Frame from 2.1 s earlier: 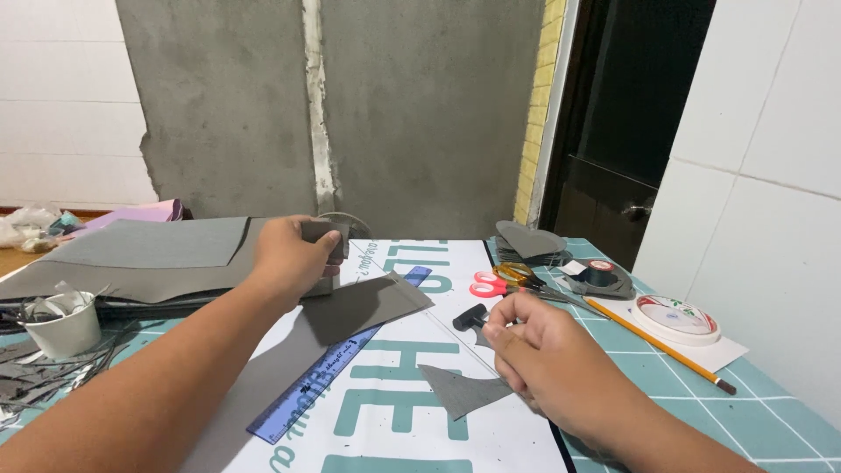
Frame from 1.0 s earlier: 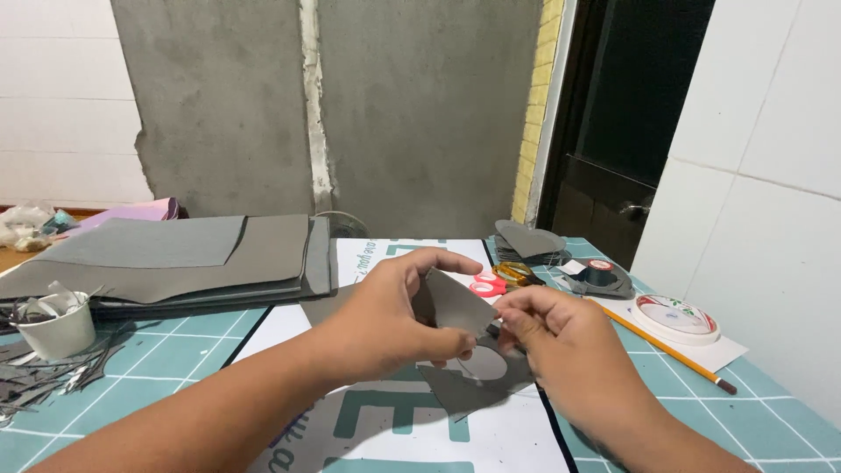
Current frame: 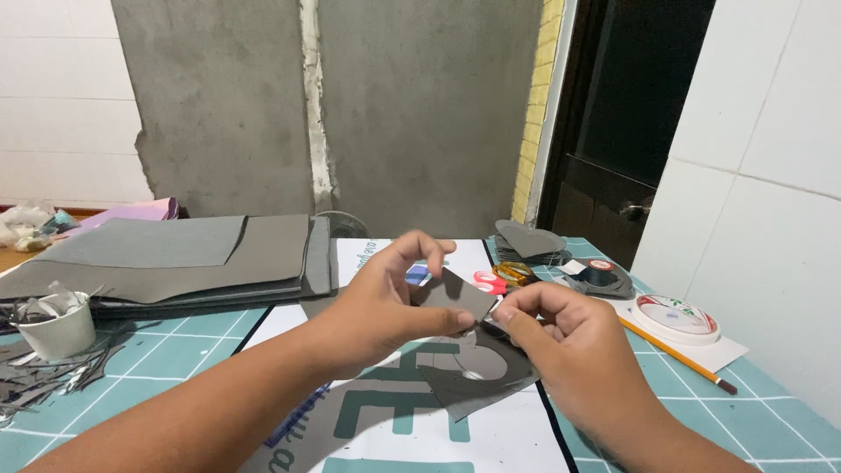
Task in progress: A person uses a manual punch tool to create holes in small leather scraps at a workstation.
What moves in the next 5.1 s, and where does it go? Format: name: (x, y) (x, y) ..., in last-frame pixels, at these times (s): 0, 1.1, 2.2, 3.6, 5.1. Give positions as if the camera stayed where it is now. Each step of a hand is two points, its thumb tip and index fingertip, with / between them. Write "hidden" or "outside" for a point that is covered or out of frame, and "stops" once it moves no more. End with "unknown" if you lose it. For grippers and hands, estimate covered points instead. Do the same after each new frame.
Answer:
small gray stitched leather piece: (457, 297) (474, 296) (478, 312) (481, 336) (486, 311)
sewing needle with thread: (489, 313) (540, 280) (497, 319) (485, 318) (490, 319)
left hand: (468, 320)/(435, 279) (453, 284)/(467, 272) (494, 326)/(472, 333) (475, 320)/(487, 321) (466, 312)/(478, 307)
right hand: (500, 307)/(493, 320) (538, 290)/(550, 288) (504, 313)/(487, 322) (488, 322)/(487, 349) (490, 321)/(487, 335)

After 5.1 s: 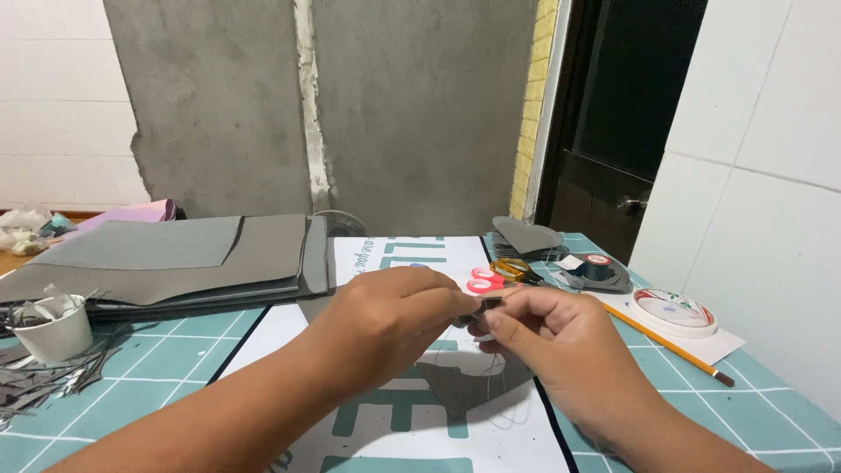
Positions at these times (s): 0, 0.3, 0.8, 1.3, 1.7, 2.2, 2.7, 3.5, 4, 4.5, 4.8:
small gray stitched leather piece: (481, 307) (482, 297) (486, 299) (483, 294) (485, 298) (485, 309) (467, 342) (392, 280) (335, 253) (324, 247) (316, 237)
sewing needle with thread: (485, 315) (488, 321) (490, 324) (486, 307) (488, 303) (482, 319) (472, 317) (489, 309) (483, 322) (508, 300) (493, 318)
left hand: (461, 309)/(472, 303) (466, 316)/(470, 309) (479, 321)/(473, 318) (464, 310)/(474, 294) (464, 313)/(478, 310) (464, 312)/(479, 315) (465, 302)/(472, 303) (392, 252)/(411, 244) (337, 224)/(344, 236) (323, 211)/(348, 251) (311, 221)/(309, 231)
right hand: (485, 317)/(482, 331) (487, 318)/(484, 333) (488, 320)/(482, 326) (483, 325)/(466, 320) (489, 320)/(480, 326) (491, 320)/(481, 332) (499, 320)/(466, 286) (501, 314)/(496, 326) (500, 336)/(498, 347) (522, 306)/(512, 309) (509, 322)/(512, 340)

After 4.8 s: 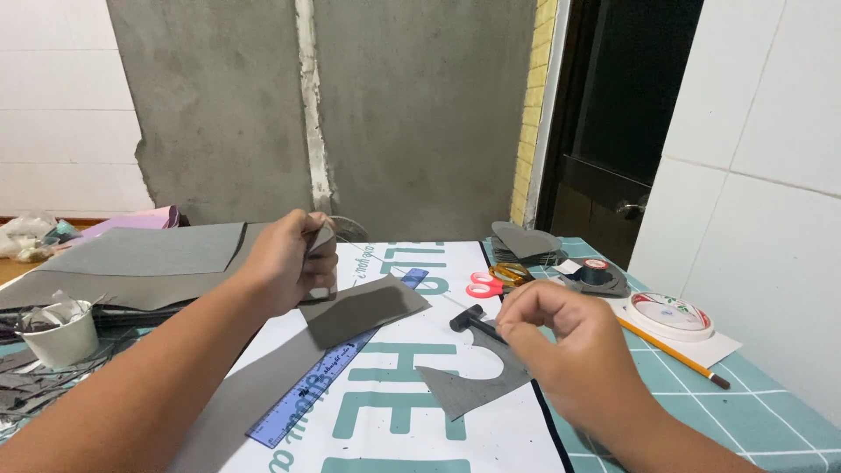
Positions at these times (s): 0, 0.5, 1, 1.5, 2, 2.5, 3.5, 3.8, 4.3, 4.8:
small gray stitched leather piece: (319, 243) (301, 230) (442, 318) (469, 339) (477, 316) (473, 316) (430, 307) (396, 276) (320, 249) (421, 295)
sewing needle with thread: (491, 322) (485, 335) hidden hidden hidden (492, 320) (472, 320) (473, 337) (472, 351) (491, 407)
left hand: (315, 228)/(312, 238) (285, 205)/(295, 221) (443, 290)/(446, 298) (460, 317)/(475, 312) (458, 317)/(472, 304) (434, 268)/(452, 289) (438, 276)/(442, 293) (404, 246)/(406, 263) (321, 225)/(327, 237) (428, 273)/(430, 285)
right hand: (507, 325)/(509, 343) (500, 339)/(506, 355) (508, 349)/(488, 293) (488, 327)/(468, 316) (501, 311)/(484, 303) (498, 315)/(488, 305) (481, 324)/(466, 340) (487, 336)/(472, 359) (486, 352)/(472, 376) (506, 332)/(503, 253)

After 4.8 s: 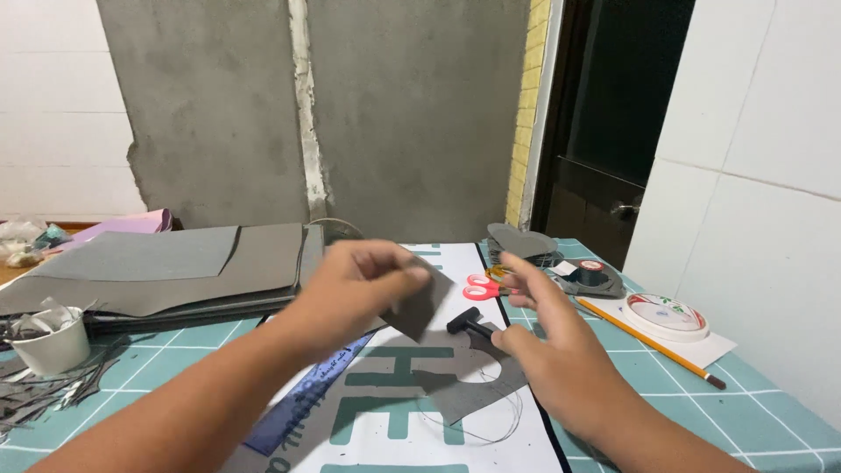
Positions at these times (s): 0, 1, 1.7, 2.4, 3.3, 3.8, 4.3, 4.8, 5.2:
small gray stitched leather piece: (418, 298) (458, 351) (452, 330) (455, 331) (472, 319) (506, 275) (471, 319) (460, 309) (457, 320)
sewing needle with thread: (489, 410) (492, 325) (476, 339) (486, 348) (481, 361) (454, 340) (472, 363) (469, 350) (477, 361)
left hand: (425, 276)/(427, 289) (462, 329)/(466, 327) (466, 392)/(484, 285) (444, 323)/(424, 343) (456, 348)/(423, 352) (404, 317)/(347, 320) (457, 349)/(440, 359) (457, 351)/(431, 375) (447, 361)/(427, 386)
right hand: (503, 334)/(499, 256) (499, 317)/(468, 295) (488, 340)/(482, 324) (485, 365)/(494, 371) (488, 323)/(500, 331) (521, 283)/(525, 302) (487, 327)/(493, 338) (484, 335)/(484, 351) (484, 343)/(491, 364)

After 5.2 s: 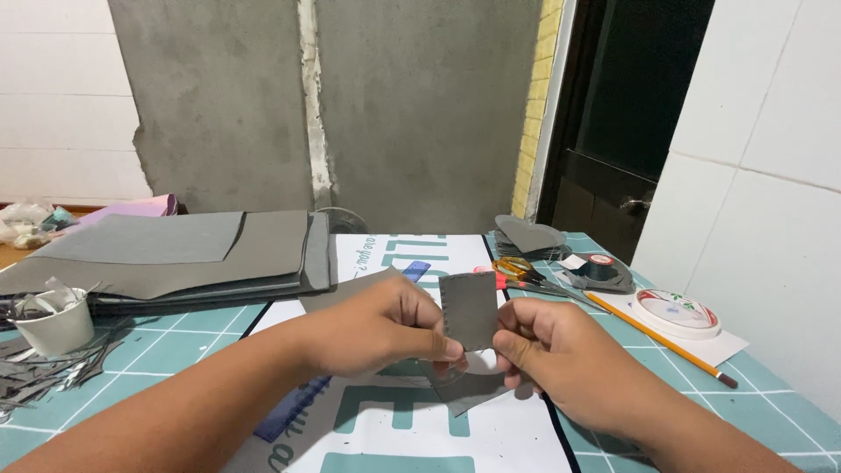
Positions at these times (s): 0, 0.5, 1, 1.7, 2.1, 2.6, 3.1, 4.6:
small gray stitched leather piece: (469, 310) (459, 300) (462, 306) (461, 329) (466, 322) (465, 302) (468, 316) (458, 330)
sewing needle with thread: (488, 352) (491, 327) (491, 336) (487, 355) (500, 337) (503, 322) (506, 321) (482, 337)
left hand: (459, 351)/(438, 376) (461, 343)/(442, 371) (462, 352)/(452, 378) (454, 323)/(427, 344) (449, 336)/(452, 346) (452, 312)/(446, 327) (458, 336)/(484, 292) (459, 315)/(462, 321)
right hand: (495, 334)/(502, 356) (495, 312)/(494, 343) (496, 323)/(498, 346) (488, 330)/(499, 354) (504, 310)/(508, 338) (507, 300)/(503, 325) (508, 299)/(501, 325) (494, 337)/(496, 345)

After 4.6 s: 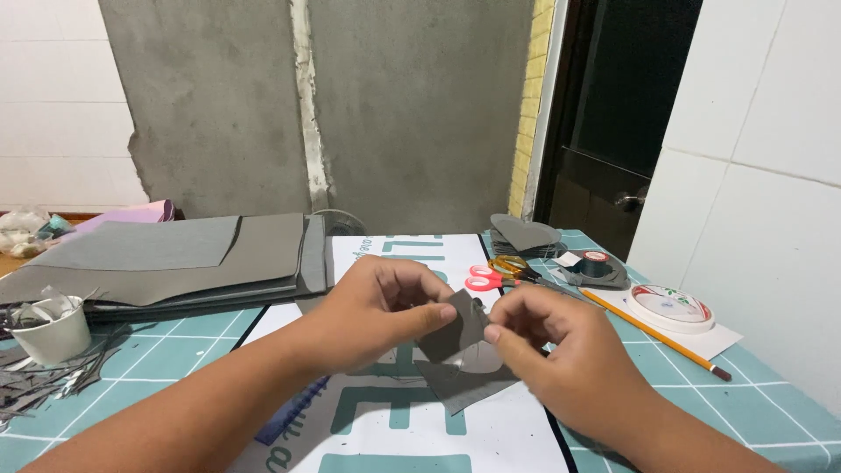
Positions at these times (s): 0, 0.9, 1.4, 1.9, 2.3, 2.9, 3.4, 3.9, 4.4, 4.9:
small gray stitched leather piece: (455, 327) (478, 291) (483, 292) (485, 297) (475, 279) (481, 269) (470, 297) (471, 284) (473, 303) (461, 321)
sewing needle with thread: (478, 334) (473, 326) (473, 323) (473, 326) (473, 325) (506, 306) (490, 338) (493, 324) (496, 311) (490, 304)
left hand: (455, 312)/(458, 318) (459, 314)/(466, 296) (462, 306)/(462, 306) (465, 311)/(463, 316) (462, 326)/(466, 322) (461, 301)/(457, 201) (456, 298)/(447, 221) (474, 317)/(484, 300) (463, 309)/(471, 273) (469, 350)/(480, 336)
right hand: (490, 333)/(492, 341) (508, 313)/(503, 299) (514, 307)/(507, 310) (516, 305)/(509, 323) (540, 296)/(532, 261) (516, 293)/(509, 310) (492, 319)/(493, 325) (483, 334)/(466, 320) (497, 310)/(496, 325) (494, 308)/(485, 306)

